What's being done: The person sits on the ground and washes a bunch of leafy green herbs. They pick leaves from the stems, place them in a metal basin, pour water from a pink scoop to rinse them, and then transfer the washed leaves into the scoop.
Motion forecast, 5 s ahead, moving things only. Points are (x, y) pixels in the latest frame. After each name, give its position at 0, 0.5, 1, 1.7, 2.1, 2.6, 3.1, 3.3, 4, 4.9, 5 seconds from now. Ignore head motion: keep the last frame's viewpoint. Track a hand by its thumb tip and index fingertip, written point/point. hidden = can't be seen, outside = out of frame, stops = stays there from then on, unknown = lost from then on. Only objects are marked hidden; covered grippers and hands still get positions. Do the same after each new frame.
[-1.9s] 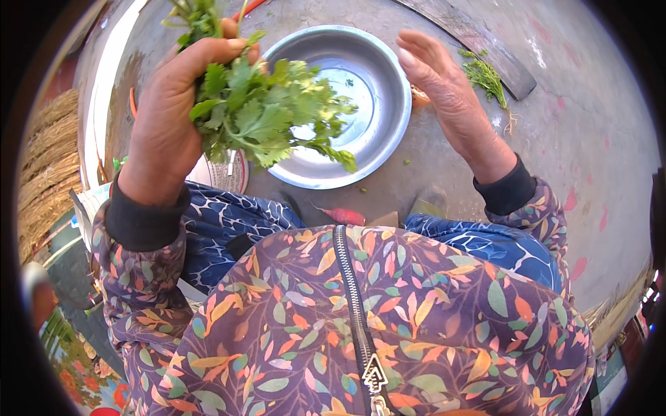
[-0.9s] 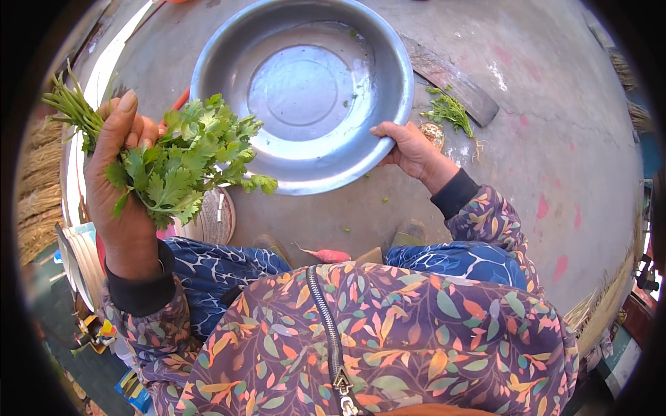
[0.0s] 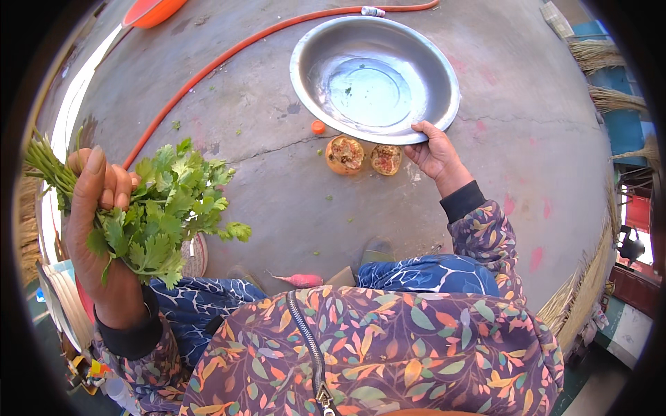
bunch of leafy green herbs: (148, 206) (208, 168) (262, 125) (269, 159) stops
metal basin: (373, 81) (291, 11) outside (253, 126) (254, 139) (255, 139) (257, 136) (257, 138) (256, 136) (270, 158) (272, 163)
pink plastic scoop: (97, 218) (97, 218) (97, 218) (97, 218) (97, 218) (101, 262) (97, 233) (101, 235) (85, 171) (193, 108) (197, 103)
left hand: (94, 155)/(97, 178) (181, 87)/(167, 106) (222, 57)/(209, 71) (204, 64)/(191, 71) (108, 256)/(98, 252) (120, 273)/(113, 275) (127, 255)/(112, 256) (124, 248)/(119, 260) (87, 215)/(96, 233) (167, 154)/(146, 155) (170, 153)/(147, 152)
right hand: (415, 122)/(409, 122) (330, 23)/(343, 22) (314, 8)/outside (322, 131)/(316, 130) (326, 140)/(323, 142) (336, 132)/(335, 133) (336, 131)/(336, 132) (333, 131)/(335, 131) (331, 132)/(326, 134) (333, 154)/(329, 156) (335, 160)/(329, 161)

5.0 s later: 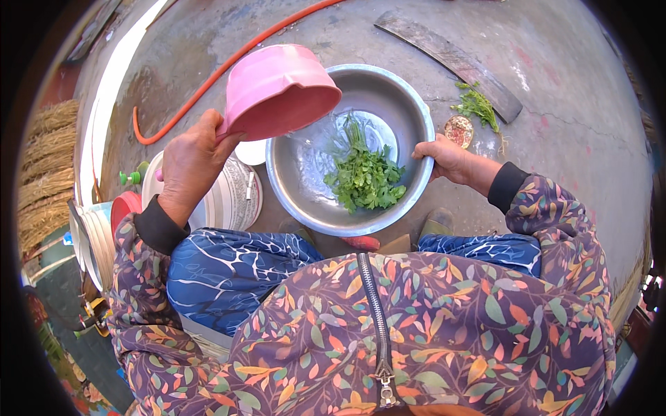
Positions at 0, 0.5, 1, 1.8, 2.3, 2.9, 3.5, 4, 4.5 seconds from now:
bunch of leafy green herbs: (364, 173) (364, 173) (364, 173) (364, 173) (371, 155) (390, 146) (376, 161) (376, 151) (377, 154)
metal basin: (351, 150) (355, 157) (360, 147) (368, 146) stops
pink plastic scoop: (280, 94) (224, 75) (148, 214) (171, 205) stops
left hand: (243, 134)/(217, 133) (192, 129)/(181, 124) (146, 246)/(155, 260) (326, 135)/(312, 149) (320, 105)/(343, 113) (331, 91)/(368, 104) (347, 124)/(346, 132) (331, 110)/(342, 122) (331, 102)/(356, 105)
right hand: (414, 152)/(407, 151) (419, 158)/(413, 156) (427, 140)/(423, 138) (385, 105)/(390, 99) (324, 120)/(323, 120) (365, 92)/(368, 88) (350, 145)/(359, 133) (378, 111)/(384, 108) (336, 111)/(345, 105)

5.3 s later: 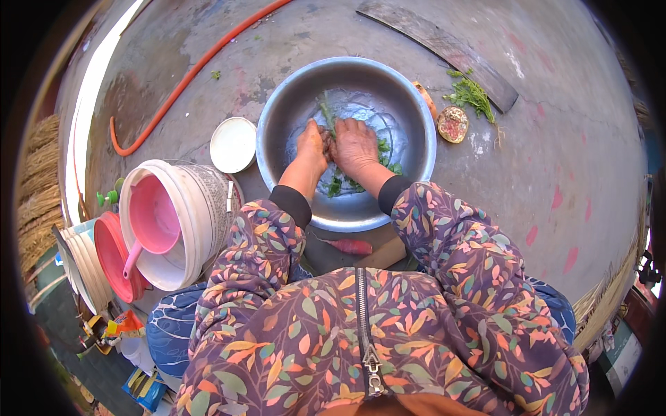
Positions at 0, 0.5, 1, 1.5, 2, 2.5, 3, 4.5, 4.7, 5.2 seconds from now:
bunch of leafy green herbs: (352, 156) (356, 135) (361, 131) (372, 128) (380, 134) (374, 132) (381, 137) (389, 128) (397, 119) (424, 132)
left hand: (307, 117)/(319, 125) (335, 104)/(339, 100) (327, 86)/(335, 90) (312, 68)/(313, 61) (342, 110)/(346, 101) (335, 101)/(337, 96) (338, 110)/(343, 108) (346, 92)/(341, 94) (344, 73)/(343, 75) (343, 60)/(346, 69)
right hand: (336, 135)/(346, 119) (347, 112)/(336, 107) (350, 100)/(344, 104) (351, 96)/(347, 102) (348, 113)/(344, 111) (345, 114)/(340, 115) (349, 116)/(344, 122) (352, 110)/(354, 121) (352, 99)/(354, 109) (383, 110)/(377, 115)

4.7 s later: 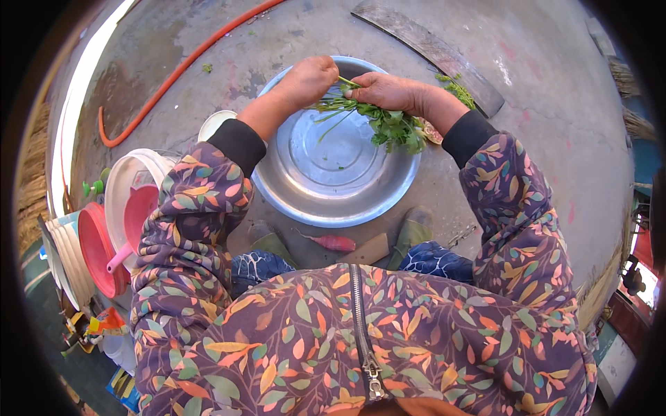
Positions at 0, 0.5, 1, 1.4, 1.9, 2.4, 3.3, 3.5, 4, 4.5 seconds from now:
bunch of leafy green herbs: (385, 119) (415, 131) (403, 161) (406, 161) (408, 148) (414, 159) (414, 159) (413, 157) (414, 164) (413, 157)
left hand: (335, 71)/(333, 74) (342, 56)/(343, 65) (366, 127)/(356, 137) (352, 144)/(350, 137) (367, 110)/(365, 114) (367, 137)/(370, 120) (332, 69)/(339, 80) (342, 92)/(348, 99) (354, 149)/(353, 128) (364, 130)/(350, 126)
right hand: (343, 97)/(343, 107) (378, 107)/(369, 113) (367, 142)/(359, 148) (365, 140)/(357, 150) (372, 119)/(357, 120) (377, 129)/(368, 138) (381, 124)/(371, 134) (380, 123)/(372, 132) (377, 127)/(371, 141) (384, 131)/(366, 126)

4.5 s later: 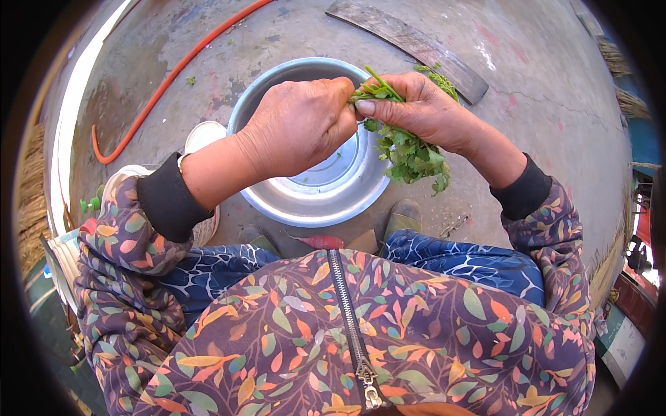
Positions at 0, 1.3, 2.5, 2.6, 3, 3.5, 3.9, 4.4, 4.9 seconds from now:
bunch of leafy green herbs: (402, 137) (400, 158) (408, 164) (406, 166) (395, 144) (347, 123) (334, 138) stops
left hand: (345, 113)/(330, 111) (320, 72)/(321, 81) outside/(370, 14) outside (317, 41)/(315, 38) (328, 99)/(329, 119) (282, 128)/(282, 125) (281, 144)/(285, 133) (308, 124)/(308, 127)
right hand: (363, 108)/(346, 108) (360, 127)/(348, 130) (374, 116)/(371, 129) (372, 114)/(369, 129) (391, 91)/(370, 103) (349, 72)/(332, 86) (349, 113)/(361, 98) (347, 124)/(344, 106) (311, 114)/(309, 114)

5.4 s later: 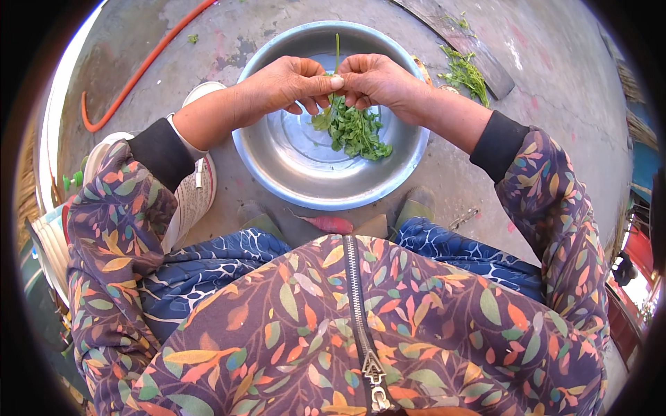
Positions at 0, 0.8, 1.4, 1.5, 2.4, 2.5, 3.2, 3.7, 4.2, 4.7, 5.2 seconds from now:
bunch of leafy green herbs: (357, 127) (357, 127) (366, 126) (362, 126) (362, 105) (352, 103) (338, 112) (317, 92) (326, 112) (364, 99) (387, 83)
left hand: (346, 84)/(327, 93) outside (368, 113)/(354, 106) (366, 108)/(364, 109) (342, 125)/(343, 100) (334, 109)/(335, 96) (360, 123)/(347, 89) (321, 85)/(327, 85) (353, 118)/(350, 107) (380, 99)/(378, 87) (347, 45)/(365, 65)
right hand: (332, 80)/(338, 87) (380, 117)/(381, 117) (361, 104)/(358, 113) (364, 107)/(362, 112) (363, 120)/(368, 105) (359, 115)/(362, 106) (367, 93)/(370, 103) (371, 92)/(370, 101) (380, 98)/(376, 108) (357, 66)/(349, 79) (385, 32)/(372, 46)

